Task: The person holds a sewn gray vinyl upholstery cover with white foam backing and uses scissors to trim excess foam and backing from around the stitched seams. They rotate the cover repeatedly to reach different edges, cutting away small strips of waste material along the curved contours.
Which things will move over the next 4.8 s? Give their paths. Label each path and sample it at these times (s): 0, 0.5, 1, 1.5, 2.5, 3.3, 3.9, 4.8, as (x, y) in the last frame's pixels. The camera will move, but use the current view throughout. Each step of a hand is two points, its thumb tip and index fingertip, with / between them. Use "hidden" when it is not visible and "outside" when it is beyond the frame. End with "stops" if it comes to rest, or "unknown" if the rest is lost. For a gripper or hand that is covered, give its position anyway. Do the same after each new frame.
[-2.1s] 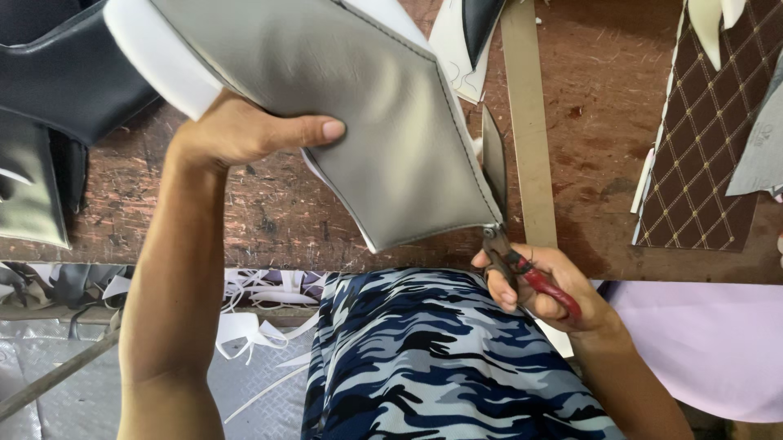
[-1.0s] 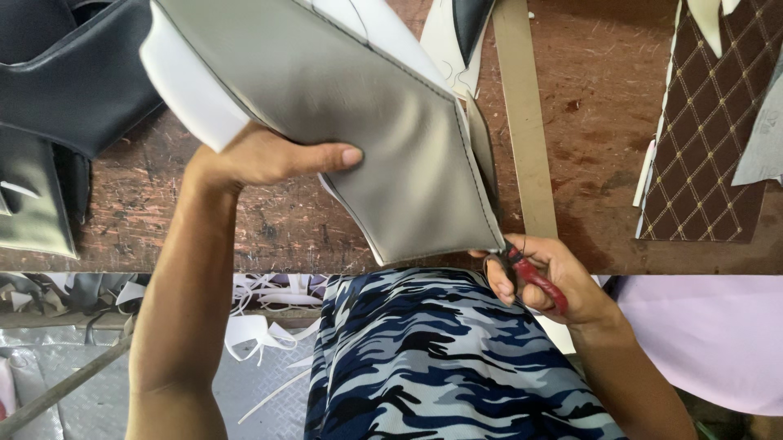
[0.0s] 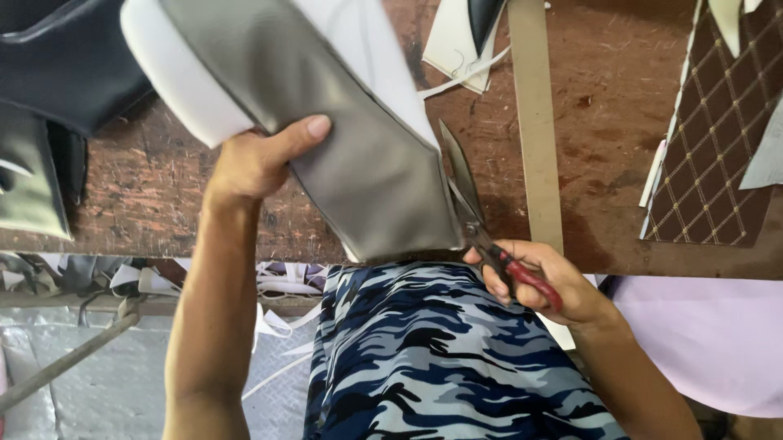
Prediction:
red-handled scissors: (478, 235) (481, 234) (473, 227) (465, 231) (459, 224) (459, 221) (484, 184) (480, 179)
gray vinyl cover with white foam backing: (312, 92) (327, 95) (347, 97) (353, 107) (361, 115) (336, 92) (328, 22) outside
left hand: (322, 127)/(313, 84) (346, 137)/(334, 76) (375, 166)/(354, 101) (374, 178)/(360, 124) (390, 210)/(382, 203) (276, 19)/(287, 4) outside outside
right hand: (513, 271)/(470, 259) (533, 300)/(473, 257) (509, 286)/(463, 250) (494, 288)/(451, 250) (495, 278)/(459, 256) (476, 285)/(462, 248) (471, 248)/(490, 180) (521, 292)/(460, 211)

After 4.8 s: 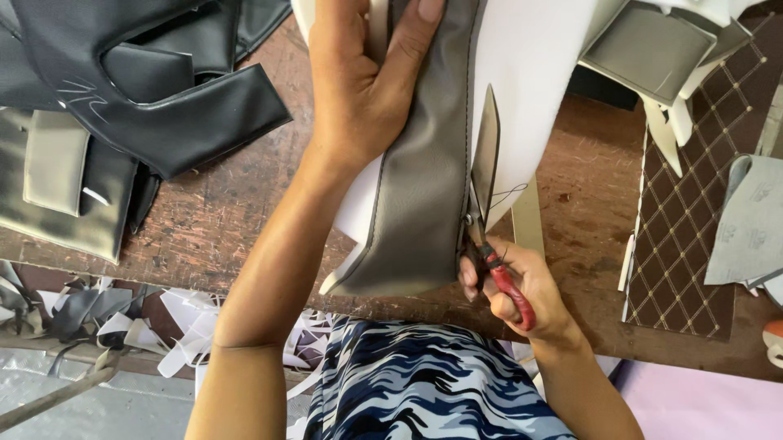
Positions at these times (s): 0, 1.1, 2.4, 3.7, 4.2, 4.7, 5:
red-handled scissors: (478, 227) (491, 218) (499, 222) (495, 217) (503, 211) (499, 203) (504, 191)
gray vinyl cover with white foam backing: (434, 104) (458, 94) (472, 61) (458, 59) (462, 68) (469, 85) (479, 66)
left hand: (430, 5)/outside (460, 75)/outside (458, 4)/outside (456, 57)/(426, 5) (466, 105)/(448, 52) (459, 148)/(451, 81) (459, 61)/outside
right hand: (507, 308)/(462, 255) (492, 284)/(460, 232) (512, 317)/(473, 243) (474, 276)/(465, 239) (481, 275)/(471, 231) (474, 267)/(468, 229) (466, 263)/(488, 194)

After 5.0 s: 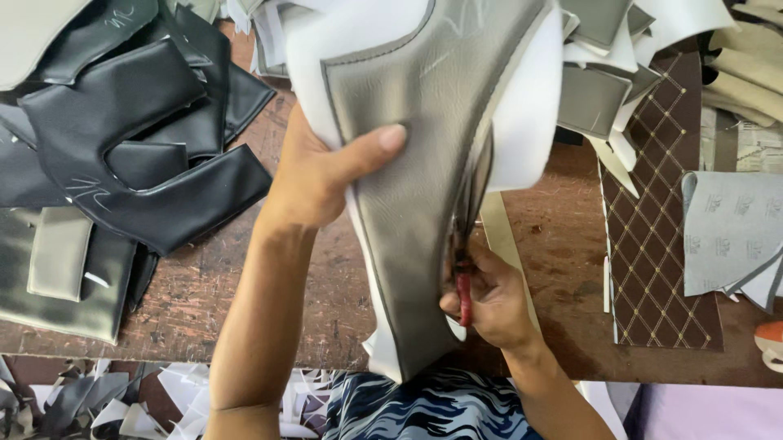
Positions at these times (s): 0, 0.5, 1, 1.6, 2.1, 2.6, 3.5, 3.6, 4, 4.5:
red-handled scissors: (464, 232) (480, 221) (484, 212) (481, 203) (481, 200) (481, 204) (506, 205) (509, 202) (508, 203) (502, 197)
gray vinyl cover with white foam backing: (410, 141) (425, 139) (427, 147) (422, 162) (424, 160) (426, 163) (403, 153) (405, 152) (404, 157) (411, 161)
left hand: (390, 141)/(396, 89) (413, 158)/(402, 120) (416, 178)/(409, 142) (411, 195)/(408, 155) (410, 191)/(410, 151) (414, 196)/(409, 155) (370, 186)/(372, 115) (373, 186)/(373, 116) (372, 193)/(374, 128) (378, 199)/(382, 138)
right hand: (439, 301)/(451, 236) (481, 305)/(450, 234) (500, 296)/(450, 246) (485, 274)/(444, 238) (487, 280)/(449, 243) (468, 268)/(447, 239) (556, 310)/(471, 245) (566, 305)/(476, 239) (560, 307)/(477, 240) (533, 296)/(465, 235)

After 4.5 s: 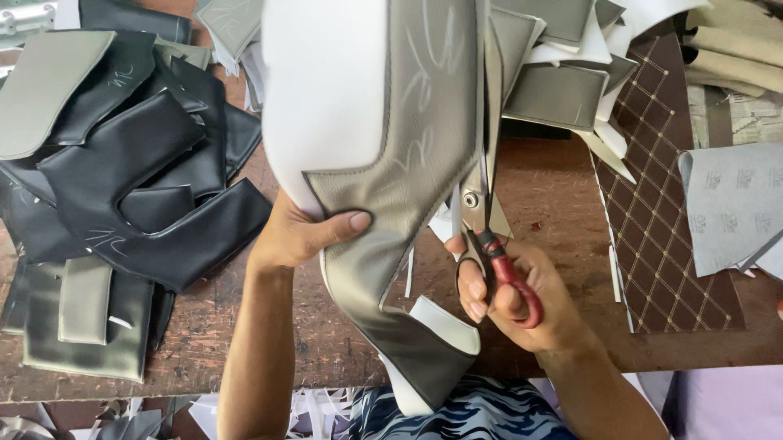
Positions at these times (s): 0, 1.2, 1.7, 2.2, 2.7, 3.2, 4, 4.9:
red-handled scissors: (477, 205) (510, 194) (524, 251) (519, 265) (508, 254) (492, 238) (501, 244) (532, 239)
gray vinyl cover with white foam backing: (391, 181) (403, 210) (325, 191) (325, 224) (326, 218) (370, 153) (445, 95) (445, 95)
curved white foam offcut strip: hidden hidden (476, 296) (476, 296) (476, 296) (476, 296) (476, 296) (478, 266)
left hand: (364, 220)/(362, 162) (363, 256)/(373, 205) (240, 224)/(272, 171) (238, 246)/(249, 234) (246, 244)/(250, 231) (356, 233)/(359, 247) (288, 175)/(330, 138) (433, 286)/(434, 260)
right hand: (514, 298)/(450, 244) (537, 284)/(487, 241) (595, 329)/(498, 280) (581, 339)/(503, 288) (543, 333)/(500, 280) (494, 305)/(483, 262) (499, 318)/(486, 273) (519, 286)/(516, 264)

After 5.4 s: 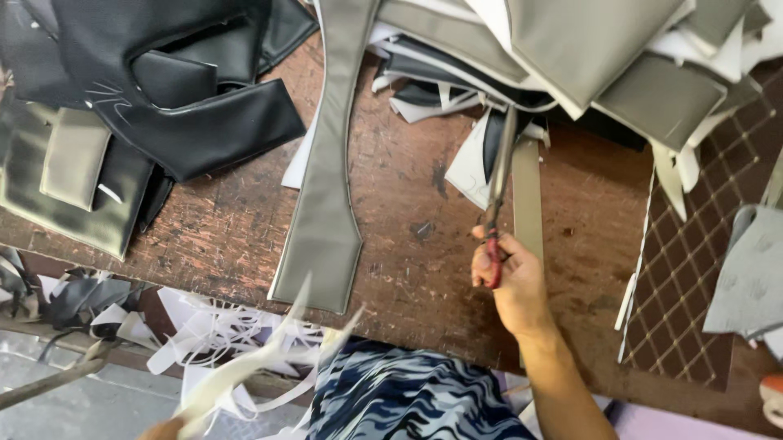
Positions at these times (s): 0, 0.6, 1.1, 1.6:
red-handled scissors: (495, 202) (518, 206) (549, 276) (522, 230)
gray vinyl cover with white foam backing: (336, 92) (336, 92) (336, 92) outside
left hand: (209, 404)/(202, 392) (345, 77)/(377, 77) outside outside
right hand: (476, 258)/(475, 234) (488, 267)/(495, 231) (507, 317)/(522, 296) (489, 275)/(501, 251)

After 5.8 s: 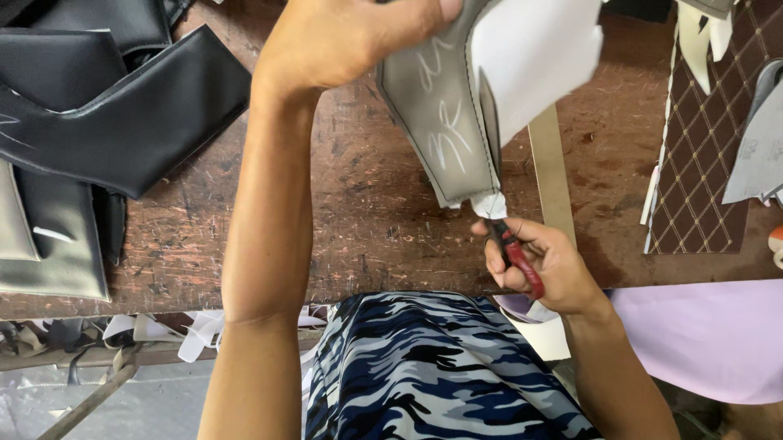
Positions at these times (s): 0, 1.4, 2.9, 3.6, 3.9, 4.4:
red-handled scissors: (495, 214) (498, 171) (486, 199) (493, 184) stops
gray vinyl cover with white foam backing: hidden outside (350, 24) (443, 73) (446, 71) (446, 54)
right hand: (504, 283)/(478, 228) (481, 245)/(473, 183) (526, 280)/(479, 226) (524, 249)/(471, 215) (520, 257)/(468, 215) (520, 252)/(468, 205)

